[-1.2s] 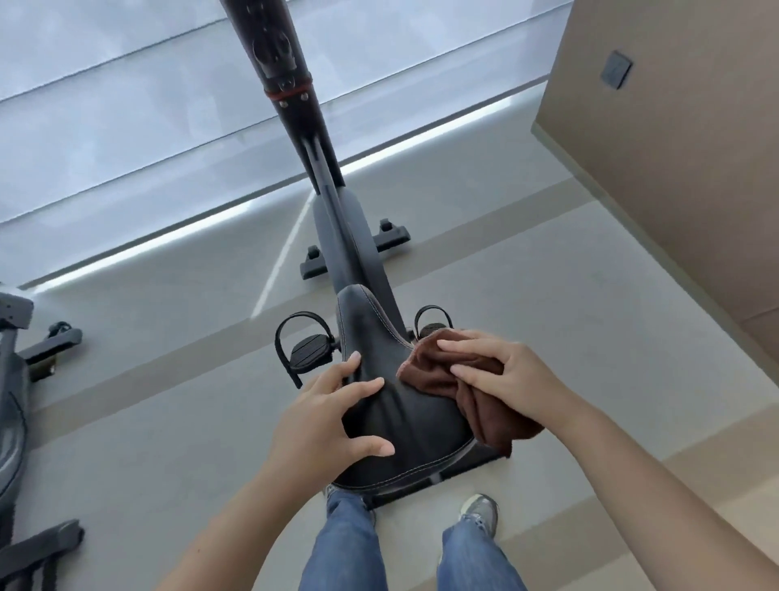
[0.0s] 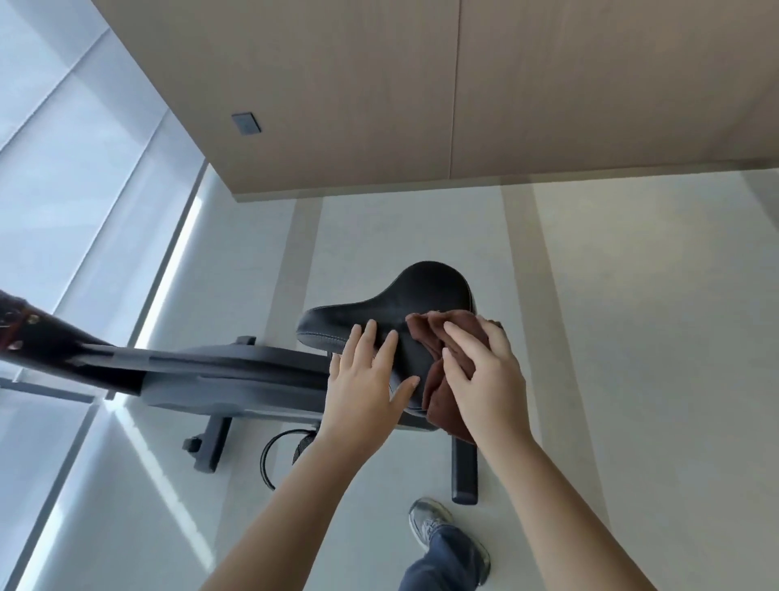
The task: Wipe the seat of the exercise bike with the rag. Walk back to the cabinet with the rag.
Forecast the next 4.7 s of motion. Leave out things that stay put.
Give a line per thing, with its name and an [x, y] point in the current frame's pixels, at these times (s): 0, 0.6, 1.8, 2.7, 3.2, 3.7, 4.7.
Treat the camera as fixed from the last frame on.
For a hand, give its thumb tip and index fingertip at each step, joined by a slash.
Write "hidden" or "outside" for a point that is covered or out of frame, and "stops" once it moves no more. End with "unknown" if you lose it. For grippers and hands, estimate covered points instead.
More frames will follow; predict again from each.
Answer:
brown rag: [448, 368] [431, 400] hidden hidden hidden hidden hidden
left hand: [415, 372]/[391, 324] [389, 403]/[389, 365] unknown
right hand: [448, 349]/[446, 324] [428, 387]/[430, 357] unknown

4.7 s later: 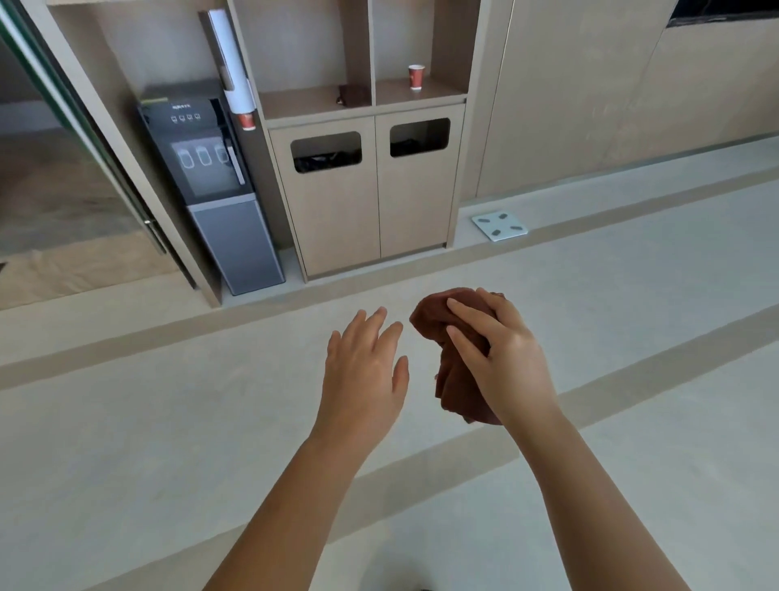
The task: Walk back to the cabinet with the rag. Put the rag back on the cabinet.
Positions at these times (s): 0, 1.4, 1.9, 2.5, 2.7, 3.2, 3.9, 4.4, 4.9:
brown rag: [460, 351] [369, 81] [313, 42] outside outside outside outside outside outside
left hand: [407, 349]/[400, 313] [349, 82]/[345, 72] [290, 45]/[284, 35] outside outside outside outside outside outside
right hand: [453, 329]/[450, 299] [364, 73]/[361, 66] [304, 31]/[298, 23] outside outside outside outside outside outside

